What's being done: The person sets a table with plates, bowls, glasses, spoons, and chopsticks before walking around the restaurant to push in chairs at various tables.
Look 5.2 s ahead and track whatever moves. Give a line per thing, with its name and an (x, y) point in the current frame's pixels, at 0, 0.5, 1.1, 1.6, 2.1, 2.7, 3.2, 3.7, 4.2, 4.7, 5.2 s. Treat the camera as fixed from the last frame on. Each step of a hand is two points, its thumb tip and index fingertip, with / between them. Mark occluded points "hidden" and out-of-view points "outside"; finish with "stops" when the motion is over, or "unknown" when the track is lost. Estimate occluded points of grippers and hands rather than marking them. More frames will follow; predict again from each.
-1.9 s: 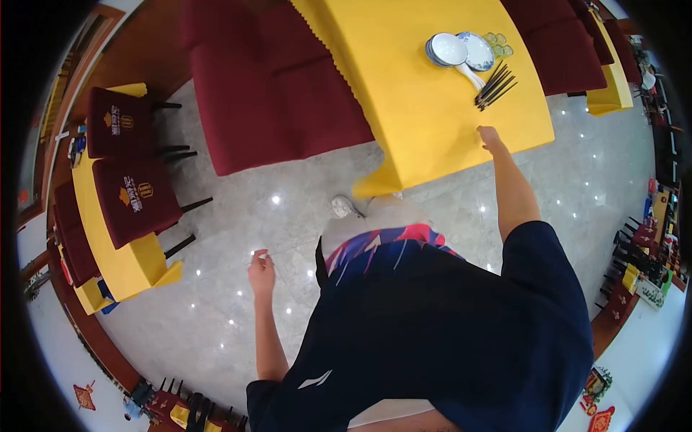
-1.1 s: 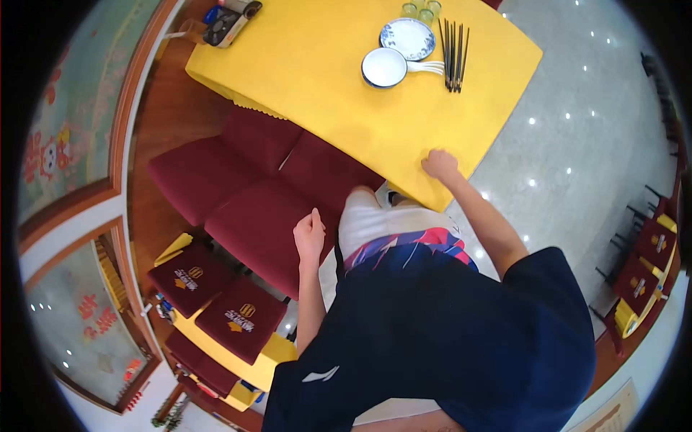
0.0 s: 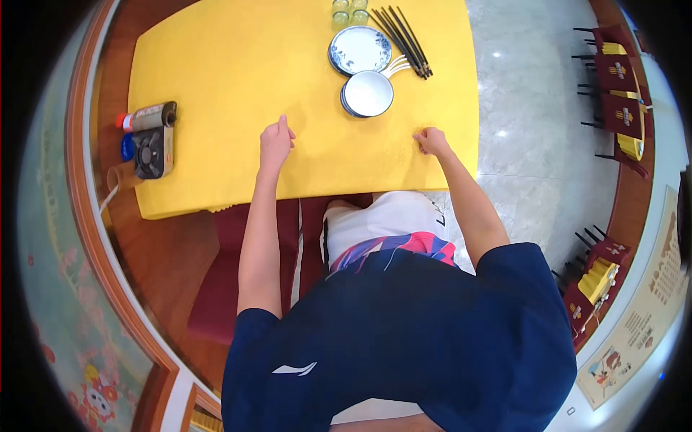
blue-patterned white plate: (360, 51) (360, 51) (348, 46) (218, 131) (211, 140) stops
blue-patterned white plate: hidden hidden hidden (338, 55) (338, 55) (351, 54) (355, 63) (337, 64) (312, 148) (338, 139) (336, 142)
left hand: (284, 116)/(290, 138) (334, 66)/(324, 79) (324, 53)/(320, 64) (204, 151)/(211, 158) (201, 162)/(202, 165) (320, 54)/(316, 66) (327, 55)/(320, 64) (294, 56)/(294, 65) (284, 152)/(280, 164) (312, 140)/(305, 153) (347, 95)/(339, 110)
right hand: (413, 134)/(421, 142) (404, 64)/(411, 73) (375, 38)/(386, 45) (231, 111)/(242, 114) (219, 126)/(234, 122) (378, 33)/(391, 39) (374, 37)/(382, 40) (357, 32)/(368, 41) (341, 140)/(347, 147) (371, 134)/(372, 143) (390, 88)/(396, 99)

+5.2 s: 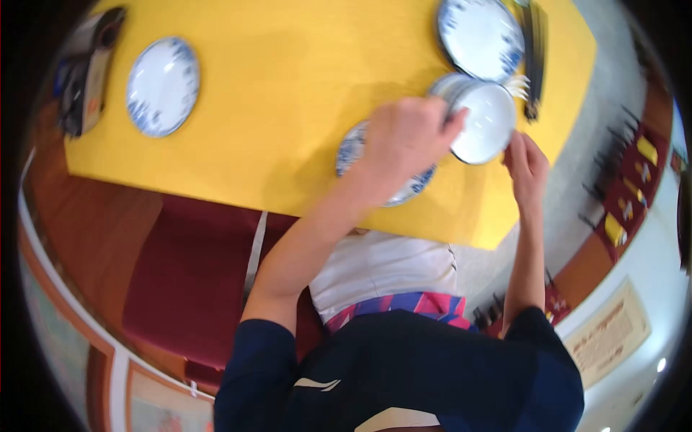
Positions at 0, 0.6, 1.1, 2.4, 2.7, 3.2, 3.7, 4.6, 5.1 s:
white bowl with blue rim: (481, 122) (451, 86) (152, 89) (157, 83) stops
white bowl with blue rim: hidden (371, 172) (371, 172) (470, 122) (442, 171) (409, 174) stops
left hand: (462, 115)/(430, 128) (399, 79)/(372, 107) (135, 110)/(144, 132) (452, 119)/(426, 138) (415, 165)/(393, 188) (386, 179)/(370, 198) (368, 158)/(357, 179) (303, 128)/(307, 157) (278, 134)/(289, 160)
right hand: (513, 134)/(507, 152) (497, 97)/(505, 132) (168, 60)/(190, 55) (493, 112)/(498, 121) (476, 164)/(482, 174) (439, 168)/(446, 175) (512, 105)/(517, 98) (555, 77)/(566, 69) outside

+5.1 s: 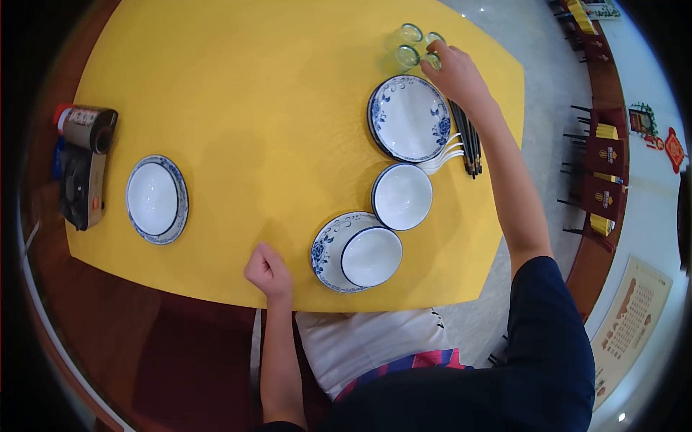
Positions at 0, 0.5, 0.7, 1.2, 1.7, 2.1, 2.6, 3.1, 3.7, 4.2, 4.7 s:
small greenish glass: (430, 63) (437, 97) (362, 196) (205, 178) (141, 194) (148, 195) stops
small greenish glass: (404, 57) (404, 57) (404, 57) (404, 57) (404, 57) (429, 76) (384, 260) (376, 258) stops
stack of white soup spoons: (443, 156) (443, 156) (443, 156) (443, 156) (443, 156) (443, 156) (443, 156) (443, 156) (442, 159) (467, 170) (264, 217)
left hand: (260, 243)/(272, 264) (300, 226)/(279, 214) (343, 227)/(329, 178) (217, 200)/(187, 179) (156, 199)/(130, 192) (161, 203)/(135, 193) (161, 204)/(145, 183) (158, 204)/(141, 182) (152, 244)/(124, 225) (189, 244)/(178, 223) (267, 235)/(238, 171)
right hand: (423, 62)/(433, 46) (429, 117)/(429, 82) (368, 215)/(361, 167) (394, 80)/(409, 56) (392, 60)/(407, 42) (408, 99)/(418, 65) (399, 272)/(374, 257) (393, 270)/(376, 254) (457, 156)/(453, 136) (485, 172)/(483, 162) (296, 258)/(295, 245)

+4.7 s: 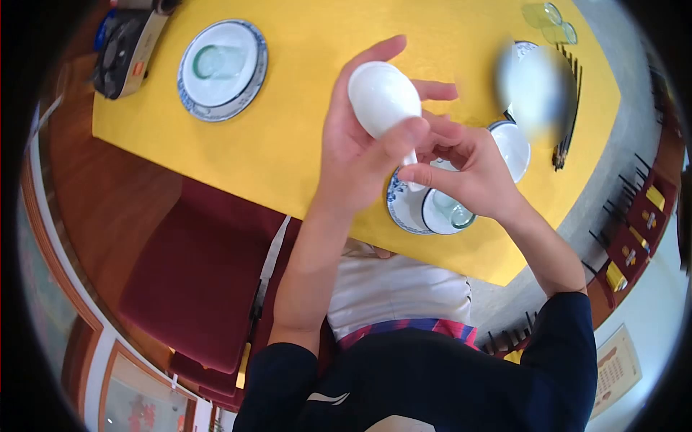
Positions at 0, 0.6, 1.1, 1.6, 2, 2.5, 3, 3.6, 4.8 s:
white ceramic soup spoon: (387, 106) (299, 130) (246, 66) (235, 63) (240, 81) stops
white ceramic soup spoon: hidden hidden (283, 164) (300, 185) (340, 169) (444, 241) (476, 259) (442, 201) (474, 215)
stack of white soup spoons: (387, 112) (300, 141) (285, 172) (301, 193) (322, 202) (410, 247) (444, 265) (438, 231) (442, 190)
left hand: (426, 128)/(389, 43) (276, 109)/(280, 94) (269, 148)/(266, 127) (288, 166)/(295, 149) (328, 183)/(334, 174) (441, 253)/(433, 239) (467, 275)/(466, 258) (462, 243)/(461, 230) (456, 173)/(451, 139)
right hand: (410, 174)/(409, 159) (345, 171)/(359, 165) (266, 120)/(299, 122) (222, 125)/(251, 118) (337, 186)/(360, 165) (435, 281)/(458, 235) (443, 275)/(437, 263) (454, 264)/(452, 257) (480, 257)/(489, 231)

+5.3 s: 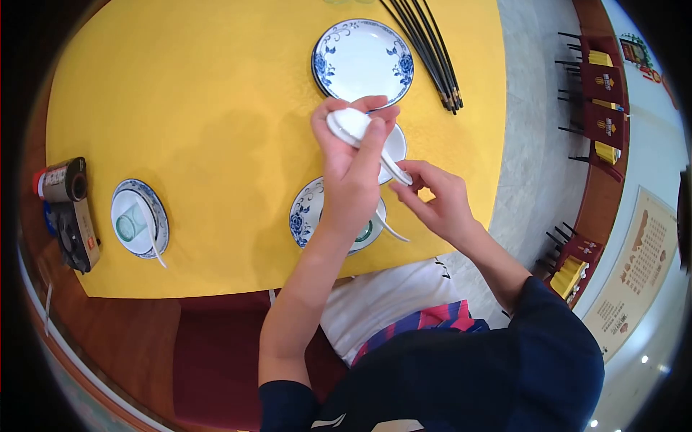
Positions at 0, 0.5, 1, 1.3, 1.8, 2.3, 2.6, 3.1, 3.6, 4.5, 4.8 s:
stack of white soup spoons: (365, 141) (441, 101) (427, 95) stops
pair of black chopsticks: hidden hidden hidden (443, 55) (448, 55) outside (168, 145) (127, 252) (118, 219) (124, 215) (124, 215)
left hand: (375, 122)/(350, 99) (346, 97)/(332, 92) (349, 151)/(325, 165) (347, 148)/(325, 164) (346, 147)/(325, 165) (300, 153)/(289, 131) (217, 231)/(221, 224) (154, 305)/(174, 309) (126, 274)/(132, 264) (135, 281)/(143, 276) (149, 321)/(159, 312)
right hand: (396, 189)/(397, 167) (441, 142)/(445, 143) (431, 116)/(445, 124) (447, 55)/(456, 58) (445, 56)/(453, 55) (376, 14)/(371, 15) (163, 162)/(169, 149) (79, 189)/(85, 174) (100, 154)/(104, 153) (99, 147)/(111, 139) (204, 9)/outside

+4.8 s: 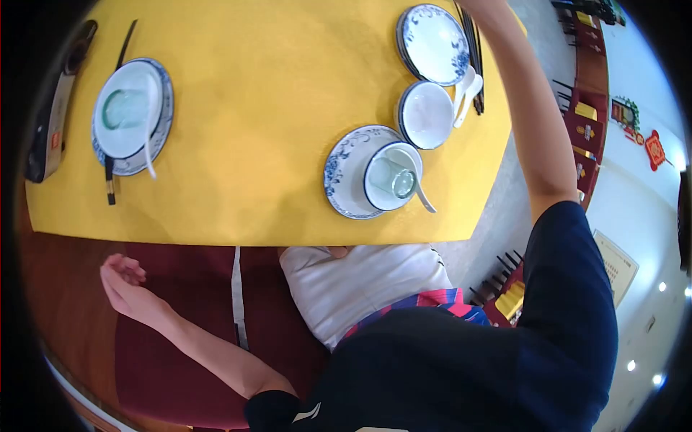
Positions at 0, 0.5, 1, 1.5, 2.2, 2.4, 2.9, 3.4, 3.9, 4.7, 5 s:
pair of black chopsticks: hidden hidden (475, 68) (480, 66) (486, 69) (517, 50) (366, 110) (357, 143) (351, 160) (353, 159) (357, 153)
left hand: (104, 266)/(119, 256) (223, 192)/(250, 208) (240, 184)/(262, 205) (264, 193)/(281, 207) (253, 186)/(271, 197) (279, 185)/(294, 197) (346, 169)/(342, 144) (331, 214)/(344, 226) (332, 215)/(333, 217) (341, 224)/(324, 212) (330, 239)/(328, 213)
right hand: outside (475, 54)/(481, 56) (473, 58)/(480, 57) (477, 59)/(479, 58) (484, 59)/(487, 62) (518, 35)/(520, 33) (382, 81)/(370, 77) (379, 72)/(372, 60) (380, 92)/(382, 88) (386, 88)/(383, 84) (394, 78)/(393, 76)

